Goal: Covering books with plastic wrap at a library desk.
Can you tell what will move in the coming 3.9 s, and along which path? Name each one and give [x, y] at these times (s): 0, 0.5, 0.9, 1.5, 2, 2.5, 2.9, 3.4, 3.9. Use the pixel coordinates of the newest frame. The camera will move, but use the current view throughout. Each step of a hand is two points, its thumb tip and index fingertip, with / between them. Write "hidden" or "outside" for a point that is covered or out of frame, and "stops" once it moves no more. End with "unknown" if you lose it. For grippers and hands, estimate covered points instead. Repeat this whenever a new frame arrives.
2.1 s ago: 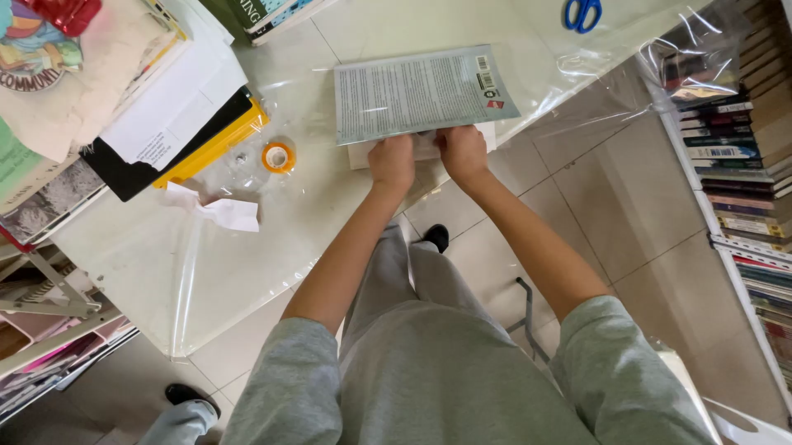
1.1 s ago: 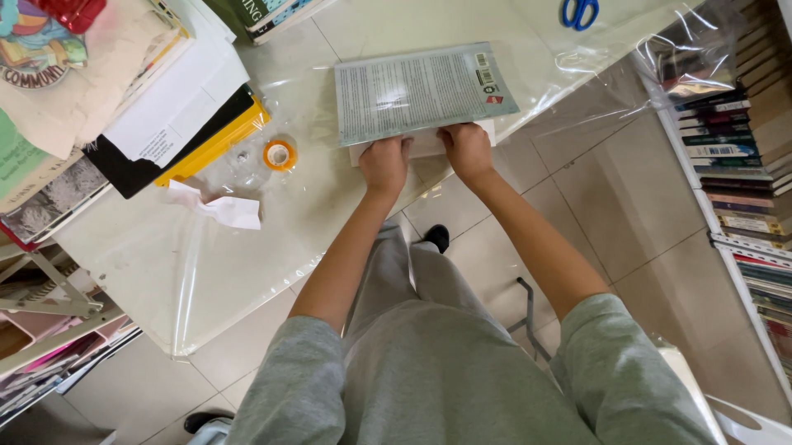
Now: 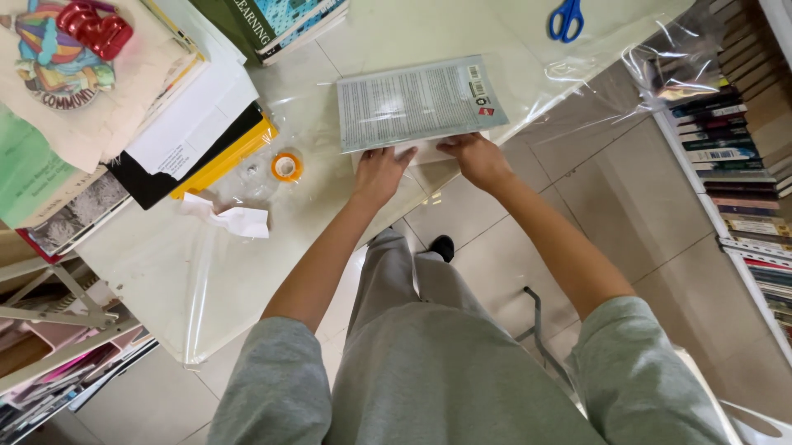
math textbook in clear plastic wrap: [418, 105] [415, 106] [414, 115] [420, 112] [423, 113] [429, 115] [432, 103] [439, 101] [513, 16]
left hand: [394, 165]/[414, 148] [375, 175]/[385, 152] [396, 173]/[400, 161] [406, 167]/[410, 148] [410, 169]/[414, 148] [411, 161]/[416, 146] [414, 146]/[414, 130] [419, 148]/[410, 121] [470, 64]/[471, 43]
right hand: [459, 155]/[441, 147] [464, 165]/[453, 144] [455, 170]/[450, 156] [455, 172]/[442, 154] [452, 170]/[450, 161] [449, 155]/[452, 150] [477, 89]/[473, 59] [473, 97]/[461, 77] [569, 47]/[556, 2]

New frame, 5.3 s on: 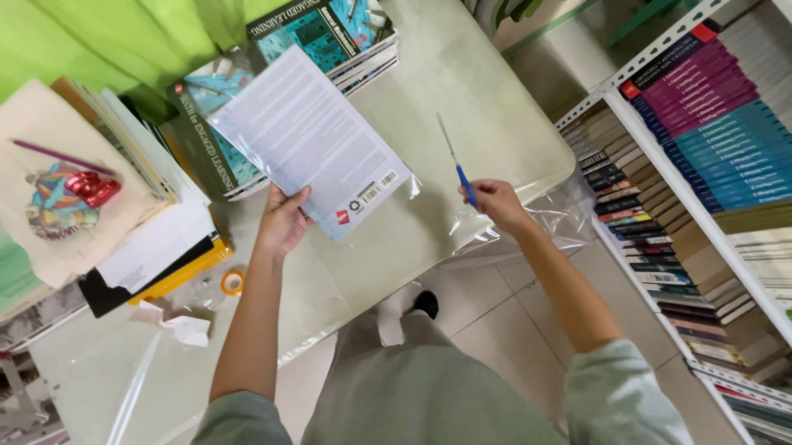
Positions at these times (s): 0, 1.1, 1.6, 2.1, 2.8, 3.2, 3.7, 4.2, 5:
math textbook in clear plastic wrap: [312, 142] [201, 111] [205, 110] [209, 107] [209, 108] [203, 108] [214, 114] [215, 117] [309, 202]
blue-handled scissors: [459, 169] [371, 210] [373, 207] [374, 207] [377, 209] [379, 210] [375, 206] [377, 207] [403, 220]
left hand: [307, 190]/[295, 164] [202, 168]/[185, 134] [206, 166]/[189, 131] [209, 163]/[194, 131] [210, 163]/[193, 130] [204, 162]/[189, 129] [213, 165]/[195, 130] [214, 168]/[197, 134] [319, 232]/[326, 221]
right hand: [463, 190]/[463, 191] [380, 223]/[390, 235] [383, 222]/[393, 234] [384, 221]/[392, 234] [384, 225]/[396, 239] [387, 223]/[400, 237] [382, 221]/[393, 232] [386, 224]/[397, 234] [404, 229]/[410, 244]

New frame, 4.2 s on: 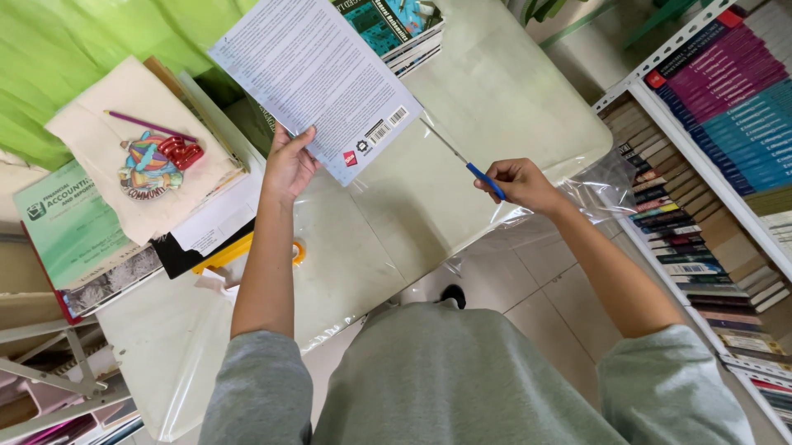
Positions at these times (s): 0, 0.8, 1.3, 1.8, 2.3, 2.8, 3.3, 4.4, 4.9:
math textbook in clear plastic wrap: [316, 82] [373, 179] [386, 173] [375, 132] [358, 146] [357, 149] [359, 151] [340, 138] [339, 138]
blue-handled scissors: [469, 166] [479, 187] [478, 192] [485, 173] [453, 158] [448, 156] [446, 152] [458, 161] [458, 160]
left hand: [312, 130]/[295, 99] [384, 207]/[388, 198] [395, 201]/[391, 189] [387, 172]/[388, 158] [373, 183]/[377, 169] [372, 184]/[376, 170] [378, 185]/[381, 170] [339, 166]/[345, 142] [336, 163]/[342, 140]
right hand: [477, 182]/[485, 193] [481, 196]/[483, 212] [478, 201]/[480, 219] [483, 189]/[488, 202] [448, 176]/[464, 191] [444, 172]/[454, 189] [441, 168]/[449, 184] [464, 176]/[471, 195] [464, 175]/[473, 194]

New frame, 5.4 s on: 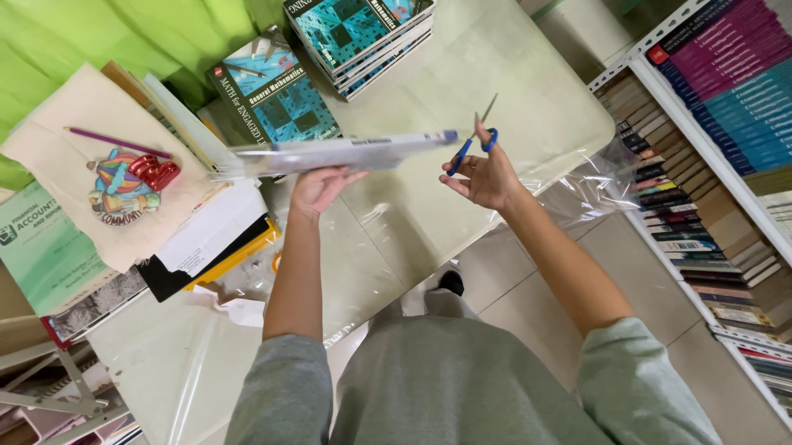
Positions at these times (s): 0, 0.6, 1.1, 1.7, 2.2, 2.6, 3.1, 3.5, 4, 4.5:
math textbook in clear plastic wrap: [346, 151] [359, 181] [331, 151] [337, 151] [342, 149] [347, 146] [344, 144] [343, 143] [378, 149] [413, 136]
blue-handled scissors: [475, 135] [474, 128] [470, 183] [465, 187] [470, 189] [473, 190] [477, 189] [500, 185] [425, 184] [483, 89]
left hand: [342, 171]/[351, 147] [293, 141]/[323, 137] [261, 118]/[283, 111] [266, 113]/[287, 105] [271, 105]/[289, 91] [279, 102]/[299, 100] [271, 98]/[296, 94] [282, 102]/[298, 99] [363, 147]/[365, 117] [389, 153]/[377, 125]
right hand: [481, 123]/[452, 162] [455, 147]/[455, 161] [491, 198]/[480, 219] [479, 197]/[477, 217] [481, 203]/[485, 219] [479, 205]/[490, 221] [484, 205]/[494, 222] [508, 199]/[510, 213] [406, 206]/[429, 170] [449, 130]/[477, 114]

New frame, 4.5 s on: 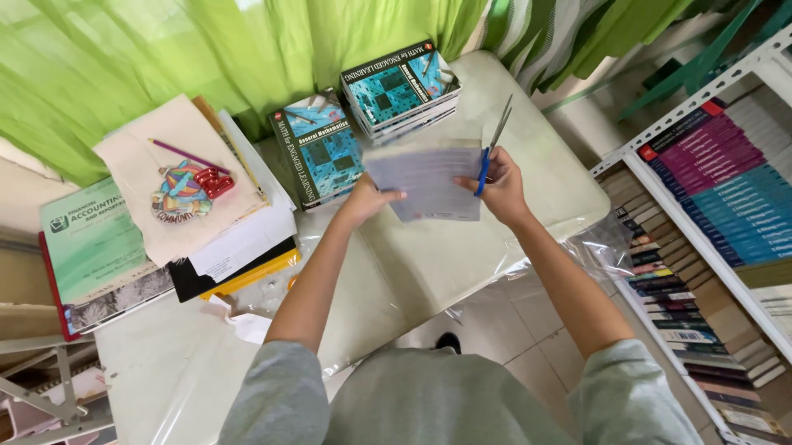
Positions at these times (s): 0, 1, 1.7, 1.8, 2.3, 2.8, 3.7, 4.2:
math textbook in clear plastic wrap: [427, 182] [438, 181] [334, 79] [334, 76] [346, 78] [348, 80] [354, 80] [343, 82]
blue-handled scissors: [489, 148] [501, 138] [493, 182] [490, 185] [495, 184] [497, 180] [489, 179] [497, 187]
left hand: [404, 195]/[398, 172] [402, 180]/[412, 175] [332, 130]/[314, 106] [332, 127]/[314, 102] [340, 129]/[325, 102] [340, 129]/[329, 104] [346, 129]/[334, 104] [335, 129]/[323, 107]
right hand: [458, 178]/[483, 167] [472, 170]/[490, 157] [506, 190]/[503, 212] [500, 193]/[501, 215] [506, 193]/[510, 215] [509, 188]/[512, 213] [494, 193]/[508, 209] [503, 197]/[516, 216]

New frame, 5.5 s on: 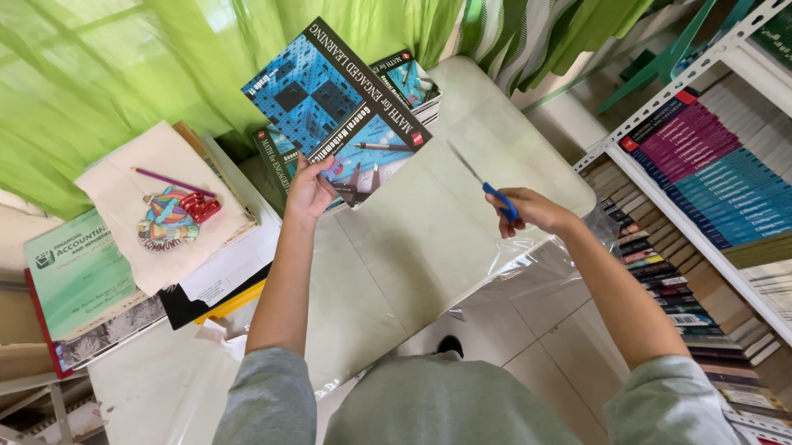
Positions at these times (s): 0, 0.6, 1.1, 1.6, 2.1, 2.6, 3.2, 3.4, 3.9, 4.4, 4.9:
math textbook in clear plastic wrap: [335, 114] [390, 161] [397, 182] [370, 162] [370, 160] [370, 160] [362, 153] [364, 161] [353, 160] [355, 168] [339, 178]
blue-handled scissors: [485, 187] [472, 143] [463, 145] [461, 180] [457, 166] [454, 164] [466, 164] [473, 170] [474, 178] [473, 186] [467, 215]
left hand: [331, 159]/[315, 137] [362, 205]/[362, 174] [384, 219]/[393, 207] [374, 201]/[382, 186] [375, 200]/[383, 186] [376, 201]/[384, 186] [363, 193]/[371, 175] [356, 191]/[364, 181] [336, 185]/[332, 170] [319, 161]/[316, 164] [271, 154]/[301, 147]
right hand: [488, 194]/[503, 215] [458, 177]/[468, 164] [475, 163]/[488, 150] [460, 189]/[461, 212] [453, 177]/[458, 199] [448, 178]/[452, 196] [471, 172]/[468, 201] [480, 178]/[477, 205] [482, 189]/[486, 216] [481, 194]/[484, 222] [472, 226]/[481, 249]

